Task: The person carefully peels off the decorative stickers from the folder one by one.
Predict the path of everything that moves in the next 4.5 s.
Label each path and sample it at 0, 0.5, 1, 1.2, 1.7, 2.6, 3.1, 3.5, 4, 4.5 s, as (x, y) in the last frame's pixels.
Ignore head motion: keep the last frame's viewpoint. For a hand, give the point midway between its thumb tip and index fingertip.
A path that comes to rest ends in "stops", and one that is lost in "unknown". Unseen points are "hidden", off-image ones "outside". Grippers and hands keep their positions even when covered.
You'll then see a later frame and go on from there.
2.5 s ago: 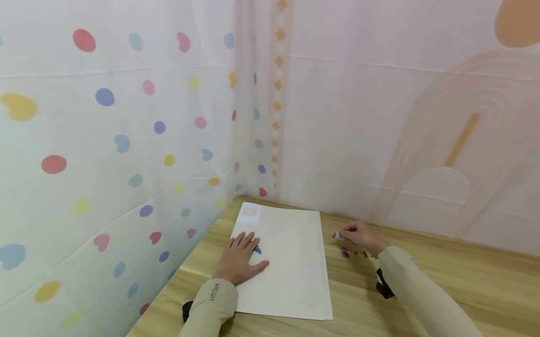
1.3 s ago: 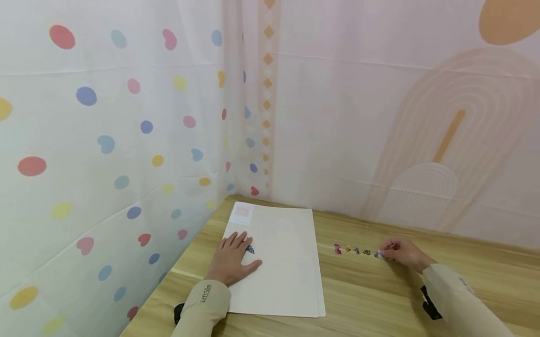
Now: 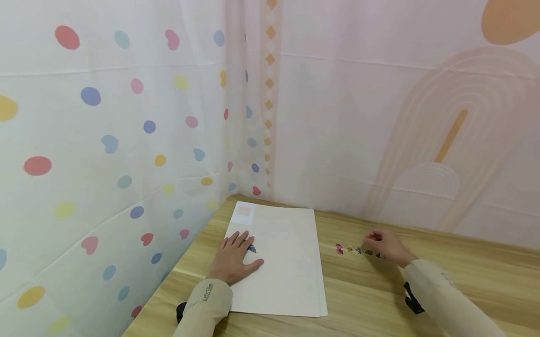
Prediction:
blue sticker: (251, 248) (251, 248) (251, 248) (251, 249) (251, 249) (250, 249) (251, 249) (259, 247) (299, 240) (366, 239)
right hand: (349, 239) (279, 234) (245, 245) (241, 246) (240, 248) (242, 248) (243, 248) (250, 245) (289, 239) (353, 238)

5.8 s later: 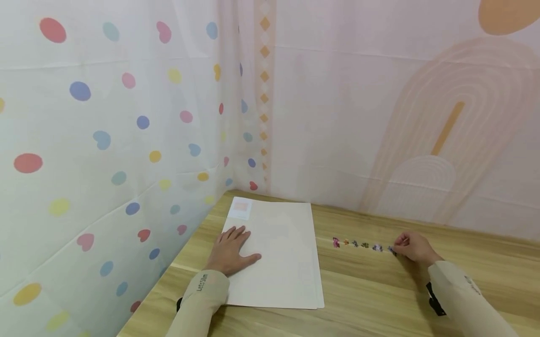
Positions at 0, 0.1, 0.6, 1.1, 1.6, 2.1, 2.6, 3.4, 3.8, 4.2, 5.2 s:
right hand: (381, 246) (380, 246) (378, 243) (357, 234) (349, 234) (282, 228) (246, 239) (238, 242) (238, 241) (238, 238) (235, 235)

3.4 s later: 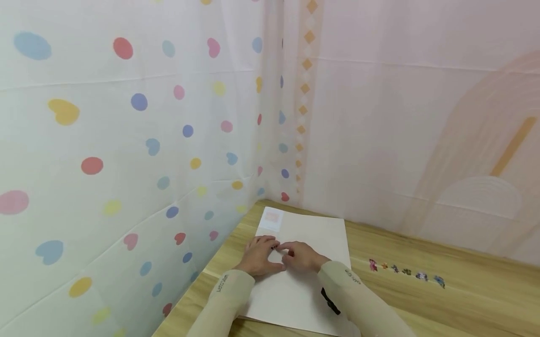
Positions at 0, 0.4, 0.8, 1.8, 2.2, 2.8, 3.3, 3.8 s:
small black and white sticker: hidden (274, 247) (275, 246) (273, 246) (274, 246) (276, 247) (316, 241) (395, 254)
right hand: (268, 252) (268, 252) (268, 249) (265, 245) (265, 246) (267, 244) (306, 239) (380, 248)

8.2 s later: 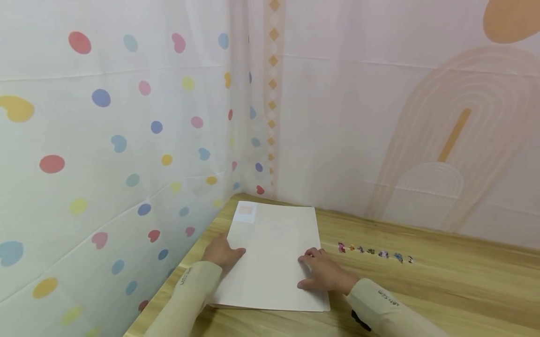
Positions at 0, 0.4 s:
left hand: (222, 243) (221, 256)

